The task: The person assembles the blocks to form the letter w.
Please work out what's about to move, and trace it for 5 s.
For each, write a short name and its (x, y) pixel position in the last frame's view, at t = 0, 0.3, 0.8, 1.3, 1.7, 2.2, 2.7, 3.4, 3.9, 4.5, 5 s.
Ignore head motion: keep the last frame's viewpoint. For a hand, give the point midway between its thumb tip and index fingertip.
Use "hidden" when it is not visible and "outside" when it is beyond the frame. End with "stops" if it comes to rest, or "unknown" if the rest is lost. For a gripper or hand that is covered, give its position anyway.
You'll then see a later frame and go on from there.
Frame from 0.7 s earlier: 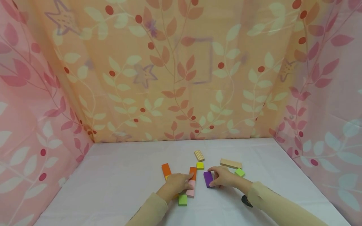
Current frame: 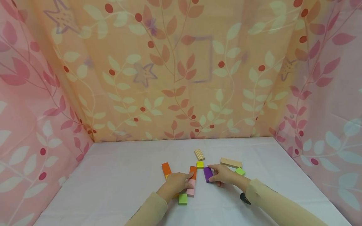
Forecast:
striped wooden block: (199, 155) (199, 155) (199, 155) (199, 155) (199, 155) (199, 155) (199, 155) (209, 154) (211, 163) (212, 175) (214, 191)
right hand: (207, 175) (208, 174) (208, 174) (208, 158) (204, 154) (200, 155) (200, 156) (209, 155) (212, 165) (212, 178) (214, 194)

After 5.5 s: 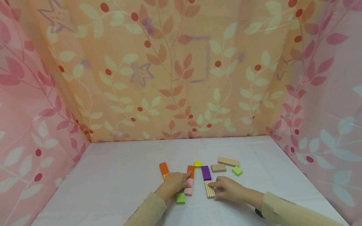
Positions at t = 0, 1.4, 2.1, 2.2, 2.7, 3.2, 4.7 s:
small light green block: (237, 171) hidden (237, 172) (237, 172) (237, 174) (233, 182) (220, 199)
left hand: (190, 182) (205, 182) (209, 185) stops
right hand: (210, 194) (226, 177) (237, 174) (237, 174) (237, 177) (234, 185) (220, 203)

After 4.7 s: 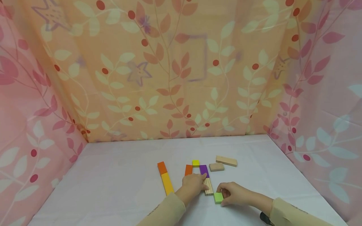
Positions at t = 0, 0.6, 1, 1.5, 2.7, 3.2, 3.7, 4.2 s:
short plain wooden block: (217, 167) (217, 167) (217, 167) (216, 167) (223, 175) (223, 181) stops
right hand: (218, 202) (221, 188) (223, 172) (221, 168) (227, 176) (225, 178) (223, 184) (224, 184)

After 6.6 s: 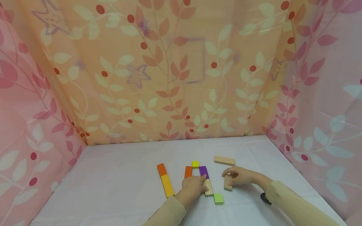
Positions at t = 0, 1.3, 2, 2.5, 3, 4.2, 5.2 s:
short plain wooden block: (228, 182) (235, 182) stops
long plain wooden block: (225, 161) (225, 161) (223, 163) (224, 175) (223, 180) (225, 184) (225, 184)
right hand: (224, 182) (232, 163) (228, 158) (224, 168) (224, 174) (229, 176) (240, 181)

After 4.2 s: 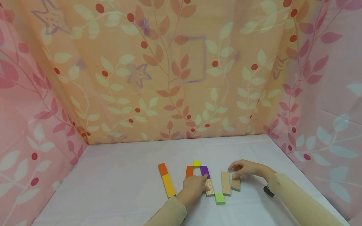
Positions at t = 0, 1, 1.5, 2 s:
short plain wooden block: (236, 183) (239, 182) (231, 163) hidden
right hand: (231, 176) (242, 181) (236, 164) unknown

